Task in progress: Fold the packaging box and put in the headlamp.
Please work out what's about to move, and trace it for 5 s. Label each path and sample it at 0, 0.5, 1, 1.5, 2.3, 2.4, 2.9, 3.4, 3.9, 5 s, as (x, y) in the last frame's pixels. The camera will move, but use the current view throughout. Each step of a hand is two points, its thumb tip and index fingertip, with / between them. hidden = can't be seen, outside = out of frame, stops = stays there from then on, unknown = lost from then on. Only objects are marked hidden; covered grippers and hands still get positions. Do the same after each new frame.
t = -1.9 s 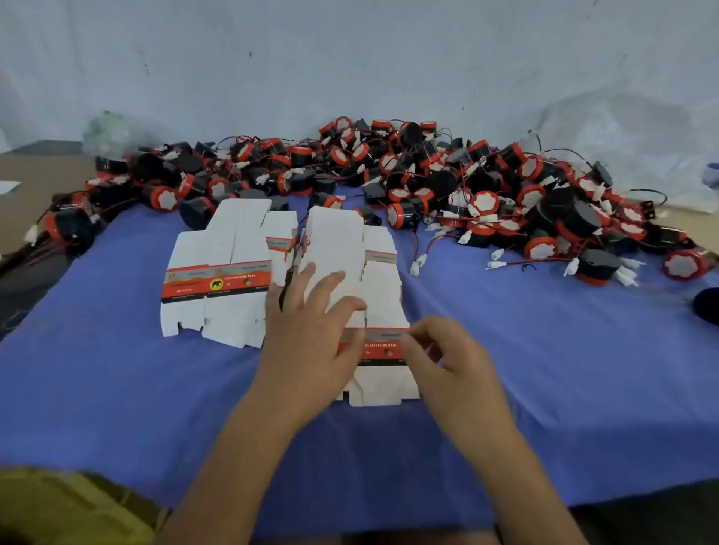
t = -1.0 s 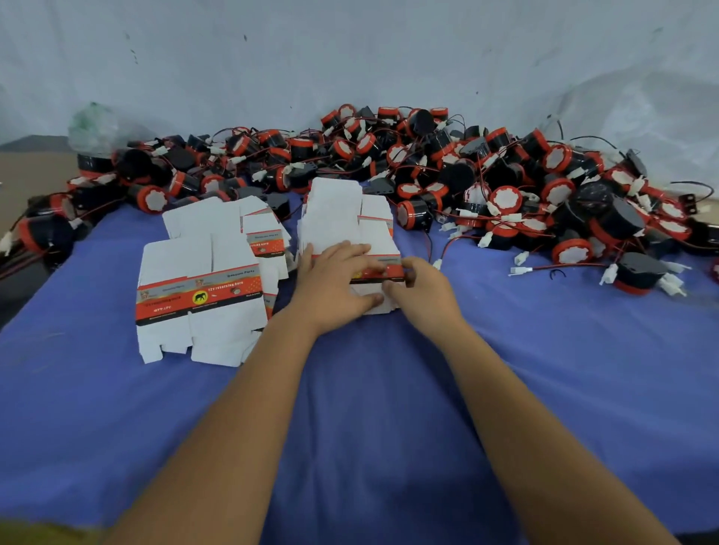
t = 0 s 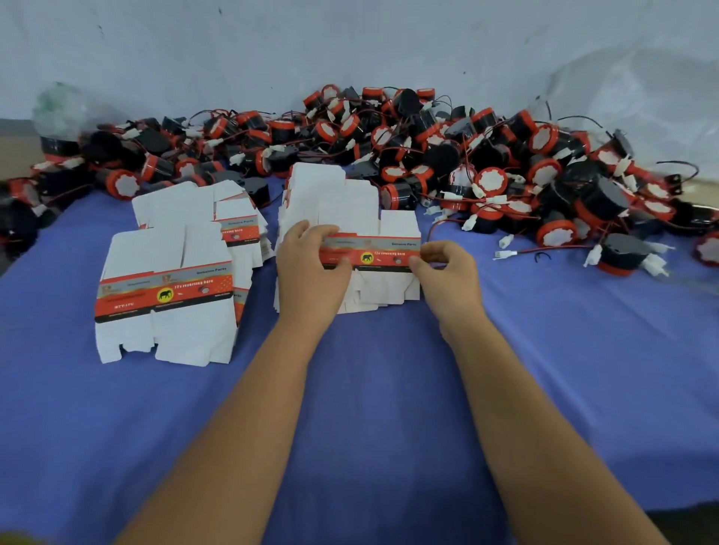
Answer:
red and white packaging box: (368, 252) (360, 220) (384, 223) (382, 212) (390, 238) (392, 256) (334, 252) (369, 244) (372, 244) (372, 256)
left hand: (342, 257)/(337, 226) (335, 238)/(312, 196) (383, 250)/(332, 201) (381, 247)/(349, 200) (371, 235)/(361, 187) (395, 260)/(386, 217) (272, 204)/(304, 218) (314, 214)/(360, 202) (355, 234)/(364, 197) (341, 213)/(360, 199)
right hand: (413, 253)/(418, 249) (374, 267)/(389, 232) (406, 234)/(407, 225) (396, 237)/(403, 237) (414, 248)/(405, 208) (421, 250)/(410, 212) (345, 265)/(347, 224) (375, 241)/(380, 220) (372, 242)/(376, 215) (389, 226)/(368, 225)

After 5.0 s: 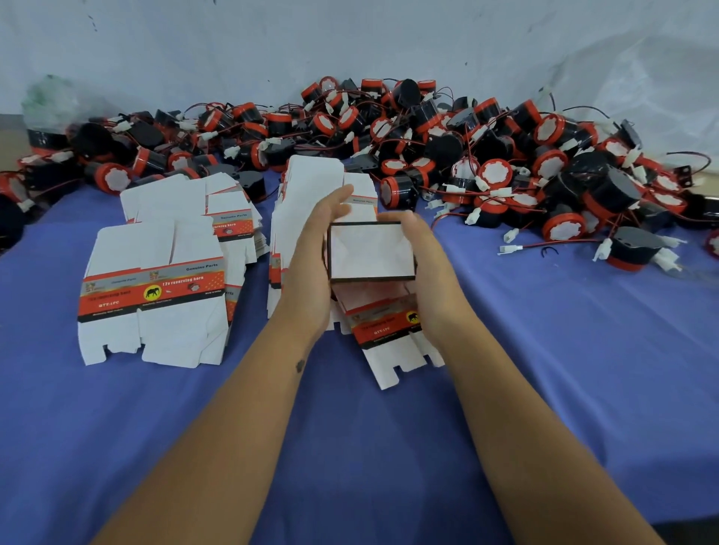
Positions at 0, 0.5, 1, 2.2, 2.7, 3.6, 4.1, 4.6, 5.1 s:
red and white packaging box: (372, 251) (364, 216) (296, 178) (354, 222) (344, 220) (374, 258) (377, 252) stops
red and black headlamp: (398, 191) (398, 191) (398, 191) (395, 190) (410, 239) (388, 227) (368, 245) stops
stack of flat box blanks: (309, 219) (309, 219) (346, 251) (286, 195) stops
left hand: (338, 205)/(359, 190) (335, 209)/(339, 210) (273, 195)/(274, 186) (365, 235)/(338, 215) (345, 236)/(333, 218) (367, 268)/(363, 221) (364, 236)/(363, 230) (361, 236)/(366, 225) (361, 235)/(346, 207)
right hand: (390, 217)/(367, 217) (381, 244)/(399, 189) (323, 284)/(360, 207) (420, 228)/(410, 228) (398, 264)/(417, 210) (392, 259)/(397, 205) (396, 229)/(401, 217) (414, 197)/(386, 210) (402, 244)/(401, 241)

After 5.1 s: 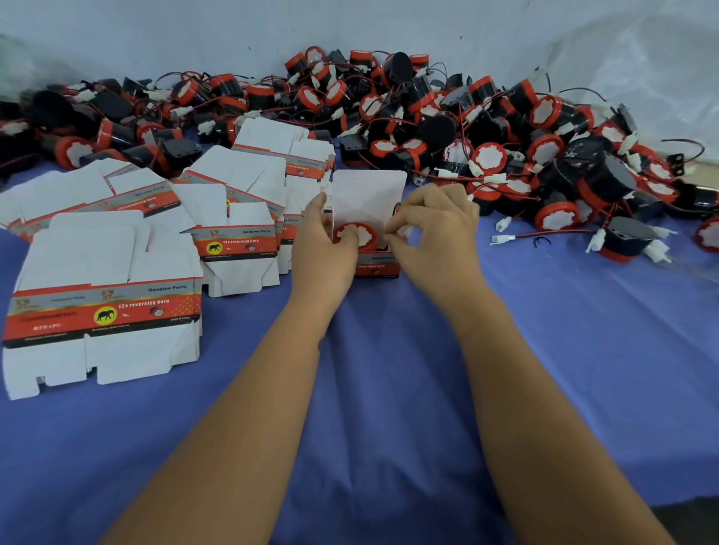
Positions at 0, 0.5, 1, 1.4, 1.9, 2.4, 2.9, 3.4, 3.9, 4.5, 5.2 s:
red and white packaging box: (368, 245) (368, 243) (369, 247) (366, 254) (367, 253) (368, 256) (372, 249) (380, 241) (375, 240) (489, 263) (628, 292)
left hand: (348, 223)/(333, 192) (355, 224)/(356, 201) (349, 238)/(352, 204) (336, 236)/(359, 220) (360, 260)/(358, 230) (358, 241)/(362, 222) (363, 258)/(359, 238) (355, 249)/(366, 237) (348, 241)/(358, 209) (389, 287)/(410, 279) (312, 262)/(297, 227)
right hand: (392, 233)/(391, 229) (390, 243)/(358, 230) (380, 229)/(387, 202) (425, 252)/(385, 236) (379, 261)/(379, 232) (380, 240)/(379, 224) (393, 247)/(387, 228) (405, 251)/(397, 247) (379, 253)/(388, 237) (591, 274)/(590, 259) (353, 251)/(352, 240)

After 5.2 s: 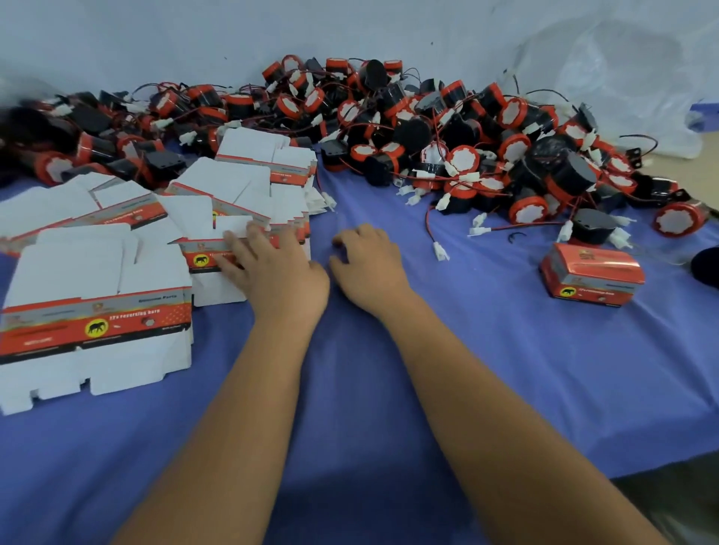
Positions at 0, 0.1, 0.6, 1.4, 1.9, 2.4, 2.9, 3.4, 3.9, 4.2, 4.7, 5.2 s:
red and white packaging box: (216, 252) (250, 244) (319, 236) (334, 204) (374, 167) (395, 193) (380, 217) (381, 225) (361, 219) (365, 223) stops
left hand: (299, 265)/(283, 231) (308, 259)/(303, 220) (309, 239)/(326, 195) (337, 240)/(303, 196) (354, 206)/(365, 212) (359, 217)/(379, 221) (343, 228)/(355, 169) (390, 253)/(358, 186) (353, 198)/(338, 184) (348, 219)/(356, 187) (334, 191)/(355, 175) (338, 212)/(348, 182)
right hand: (338, 252)/(337, 242) (344, 242)/(343, 251) (348, 234)/(374, 199) (351, 240)/(372, 193) (383, 224)/(391, 188) (402, 214)/(412, 177) (419, 237)/(411, 180) (403, 249)/(393, 190) (370, 210)/(367, 192) (369, 217)/(369, 200) (379, 220)/(374, 199) (385, 198)/(363, 189)

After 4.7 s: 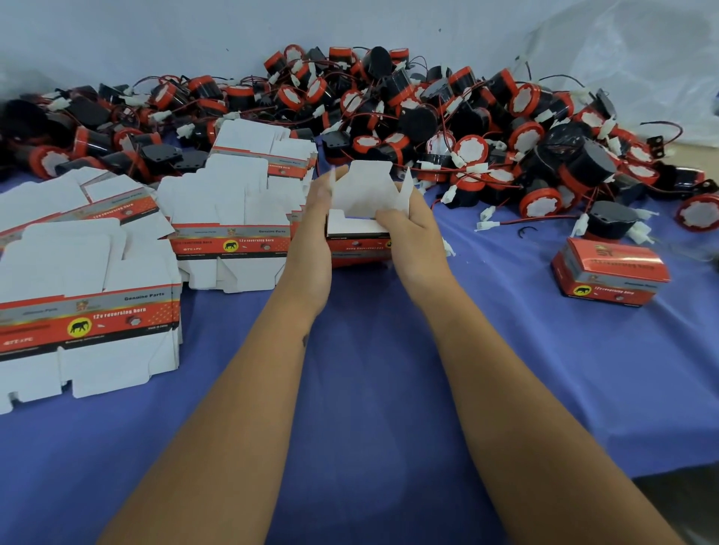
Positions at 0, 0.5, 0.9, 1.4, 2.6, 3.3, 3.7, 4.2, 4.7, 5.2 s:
red and white packaging box: (366, 219) (362, 221) (362, 222) (364, 229) (334, 199) (313, 192) (321, 198) (348, 213) (352, 221) (355, 224)
red and black headlamp: (465, 189) (465, 189) (465, 189) (465, 189) (465, 189) (385, 207) (379, 208) (407, 188) (346, 220) (346, 221)
left hand: (330, 182)/(354, 165) (335, 204)/(345, 173) (337, 204)/(345, 165) (352, 212)/(361, 194) (347, 206)/(310, 187) (331, 198)/(287, 184) (341, 202)/(294, 192) (370, 234)/(326, 196) (357, 244)/(345, 207) (355, 232)/(339, 199)
right hand: (380, 213)/(373, 190) (386, 190)/(362, 180) (381, 200)/(378, 161) (381, 217)/(368, 196) (429, 240)/(411, 222) (464, 241)/(465, 221) (370, 225)/(381, 194) (390, 215)/(414, 159) (358, 236)/(352, 214) (413, 191)/(428, 197)

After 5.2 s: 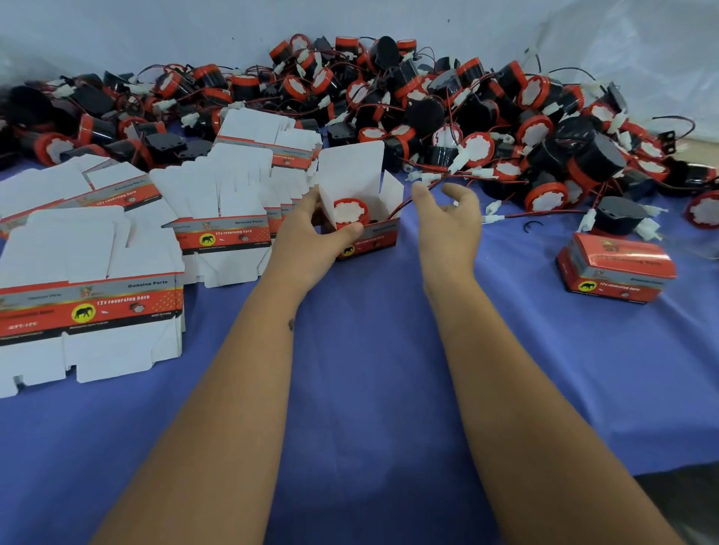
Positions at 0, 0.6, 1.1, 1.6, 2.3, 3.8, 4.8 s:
red and white packaging box: (359, 216) (370, 230) (368, 232) (370, 232) (367, 230) (363, 231) (363, 236)
red and black headlamp: (351, 212) (361, 227) (359, 224) (357, 226) (355, 226) (350, 225) hidden
left hand: (359, 224)/(344, 190) (367, 243)/(361, 204) (368, 221)/(366, 206) (362, 224)/(366, 201) (364, 218)/(362, 201) (334, 198)/(357, 199) (342, 222)/(352, 203)
right hand: (419, 182)/(434, 189) (378, 203)/(383, 197) (381, 202)/(357, 204) (393, 187)/(382, 177) (401, 206)/(392, 169) (381, 209)/(382, 195) (389, 221)/(364, 217)

